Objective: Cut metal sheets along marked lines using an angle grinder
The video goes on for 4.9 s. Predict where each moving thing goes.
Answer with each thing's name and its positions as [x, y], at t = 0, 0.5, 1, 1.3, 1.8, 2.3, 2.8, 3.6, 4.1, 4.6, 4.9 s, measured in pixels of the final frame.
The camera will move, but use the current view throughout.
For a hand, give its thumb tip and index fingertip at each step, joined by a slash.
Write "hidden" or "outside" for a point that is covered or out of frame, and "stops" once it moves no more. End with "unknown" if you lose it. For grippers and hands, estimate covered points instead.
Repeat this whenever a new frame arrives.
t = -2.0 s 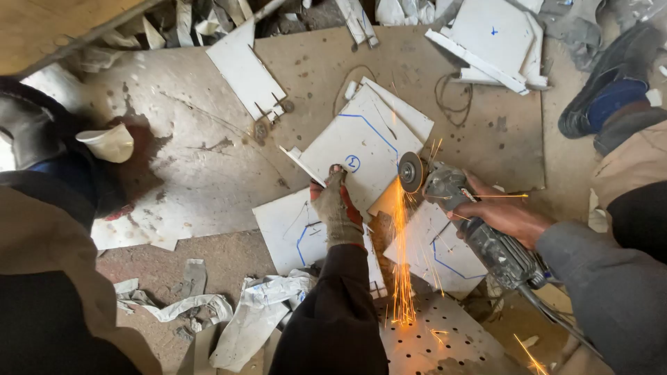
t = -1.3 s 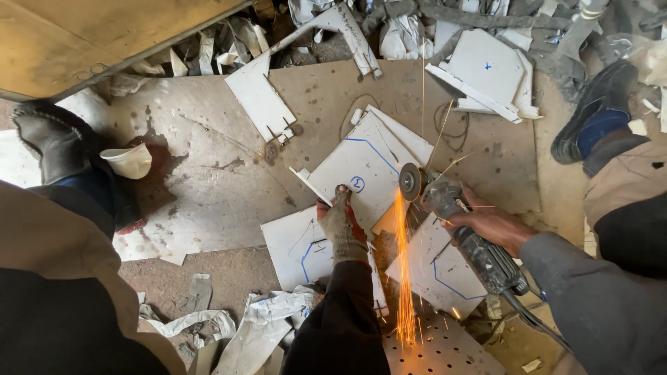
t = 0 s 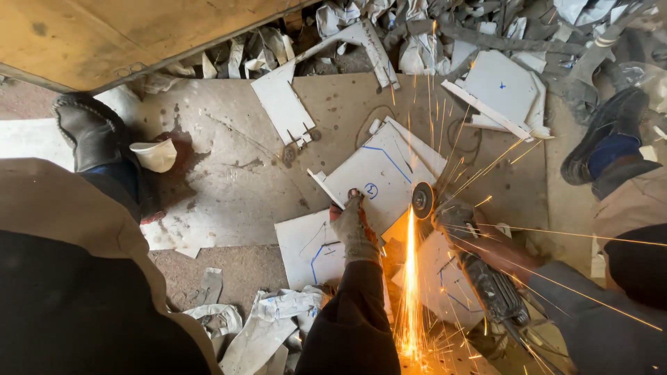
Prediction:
angle grinder: [475, 255] [469, 260] [474, 249] [467, 249] [470, 245] [469, 244] [471, 238] [462, 232] [459, 230] [459, 226] [454, 217]
white metal sheet with circled number: [372, 180] [372, 181] [373, 180] [371, 181] [374, 180] [372, 180] [360, 168] stops
left hand: [357, 188]/[341, 202] [360, 183]/[344, 195] [362, 186]/[347, 198] [361, 186]/[343, 197] [365, 189]/[350, 197] [361, 186]/[344, 196] [347, 171]/[329, 164] [340, 180]/[333, 163] [339, 178]/[336, 162] [357, 183]/[339, 165] [352, 177]/[342, 169]
right hand: [462, 227]/[451, 204] [449, 256]/[473, 216] [442, 245]/[468, 202] [432, 241]/[458, 201] [452, 235]/[477, 204] [450, 235]/[461, 204] [449, 236]/[467, 189] [443, 232]/[453, 184] [435, 231]/[453, 183] [439, 224]/[457, 179] [428, 220]/[453, 172]

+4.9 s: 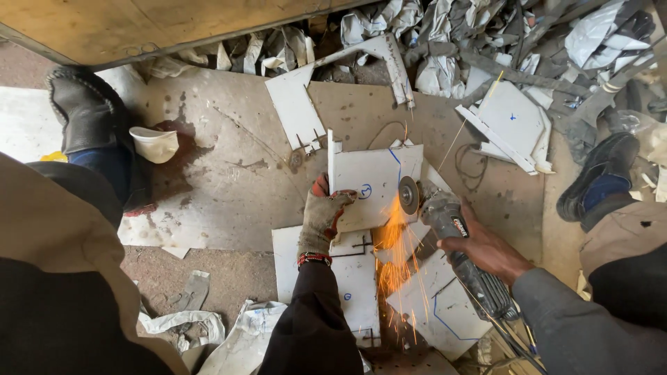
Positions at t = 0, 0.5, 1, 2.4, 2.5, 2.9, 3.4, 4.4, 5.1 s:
angle grinder: [462, 246] [461, 235] [460, 226] [458, 260] [458, 257] [457, 254] [457, 252] [460, 239] [460, 232]
right hand: [438, 247]/[463, 199] [439, 227]/[467, 183] [430, 221]/[467, 178] [434, 250]/[459, 210] [437, 253]/[449, 211] [443, 249]/[460, 202] [432, 242]/[454, 203] [437, 233]/[451, 188] [442, 226]/[464, 185]

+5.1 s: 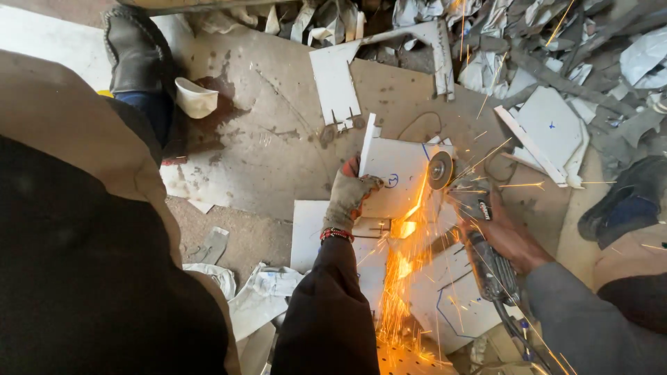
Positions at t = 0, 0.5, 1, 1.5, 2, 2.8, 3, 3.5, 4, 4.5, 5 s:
angle grinder: [479, 229] [478, 228] [489, 227] [528, 245] [515, 265] [509, 261] [507, 262] [506, 260] [509, 253] [529, 254] [512, 262]
white metal sheet with circled number: [399, 179] [401, 178] [399, 177] [419, 166] [414, 183] [418, 181] [417, 181] [421, 178] [419, 179] [435, 201] [414, 188]
left hand: [383, 187]/[374, 169] [382, 181]/[371, 161] [383, 183]/[372, 161] [410, 152]/[420, 126] [403, 173]/[417, 151] [409, 171]/[420, 154] [405, 174]/[418, 157] [407, 176]/[420, 158] [405, 175]/[420, 157] [422, 177]/[435, 162] [400, 180]/[412, 158]
right hand: [463, 221]/[491, 185] [448, 228]/[486, 188] [467, 217]/[499, 188] [516, 231]/[543, 182] [503, 260]/[523, 214] [497, 258]/[518, 217] [497, 257]/[519, 218] [495, 254]/[518, 218] [484, 250]/[519, 212] [508, 245]/[551, 213] [497, 260]/[519, 212]

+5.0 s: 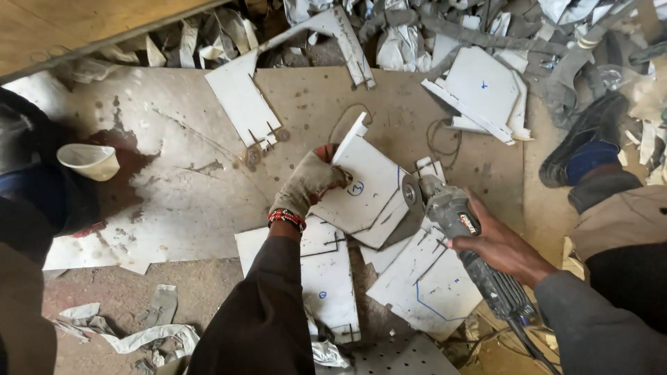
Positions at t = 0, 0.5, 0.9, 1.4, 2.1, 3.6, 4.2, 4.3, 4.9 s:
angle grinder: [471, 243] [468, 242] [465, 249] [464, 249] [464, 245] outside outside outside outside
white metal sheet with circled number: [362, 187] [364, 189] [366, 192] [366, 193] [367, 191] [314, 157] [452, 89] [469, 77] [469, 77]
left hand: [345, 184]/[352, 157] [347, 187]/[355, 161] [348, 187]/[357, 160] [348, 187]/[355, 162] [350, 188]/[356, 161] [316, 184]/[301, 174] [514, 127]/[464, 121] [544, 127]/[478, 135] [370, 242]/[364, 235]
right hand: [455, 246]/[469, 188] [452, 242]/[467, 188] [453, 258]/[464, 198] [449, 251]/[471, 198] [443, 247]/[465, 192] outside outside outside outside

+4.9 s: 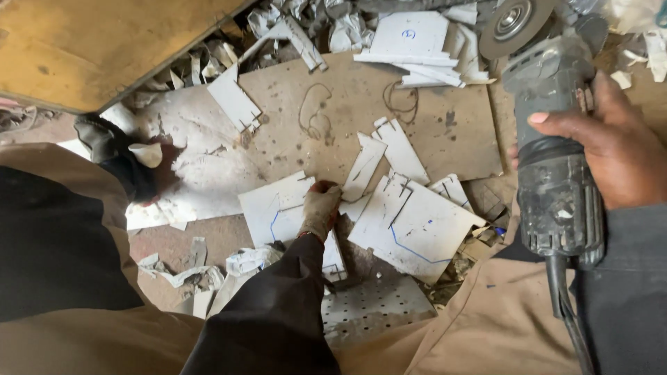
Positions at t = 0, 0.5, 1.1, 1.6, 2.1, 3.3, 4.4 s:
angle grinder: [552, 141] [549, 146] [562, 139] [549, 135] [504, 138] [412, 186] [412, 187]
white metal sheet with blue line and small cross: [415, 229] [415, 229] [429, 227] [344, 129] [311, 154] [336, 151] [327, 147]
left hand: [338, 189]/[336, 186] [401, 187]/[380, 172] [405, 197]/[395, 179] [318, 163]/[312, 158] [321, 192]/[319, 199] [313, 172]/[300, 173] [306, 170]/[306, 163]
right hand: [539, 115]/[550, 71] [532, 120]/[538, 76] [547, 115]/[555, 73] [537, 112]/[559, 45] [485, 121]/[512, 52] [384, 181]/[405, 139] [389, 186]/[410, 150]

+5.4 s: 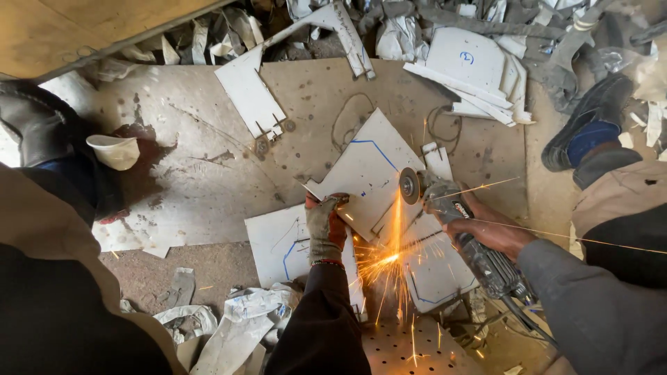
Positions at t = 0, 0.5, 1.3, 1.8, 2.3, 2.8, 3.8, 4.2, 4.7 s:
left hand: [343, 200]/[326, 185] [347, 195]/[344, 185] [345, 196]/[327, 178] [350, 199]/[348, 190] [346, 193]/[336, 180] [352, 189]/[338, 177] [336, 165]/[330, 153] [340, 167]/[337, 159] [336, 167]/[330, 154]
right hand: [445, 224]/[462, 180] [442, 224]/[462, 182] [440, 231]/[450, 201] [449, 234]/[463, 193] [442, 230]/[464, 184] [451, 222]/[464, 187] [452, 228]/[464, 176] [451, 227]/[462, 175] [445, 229]/[460, 173]

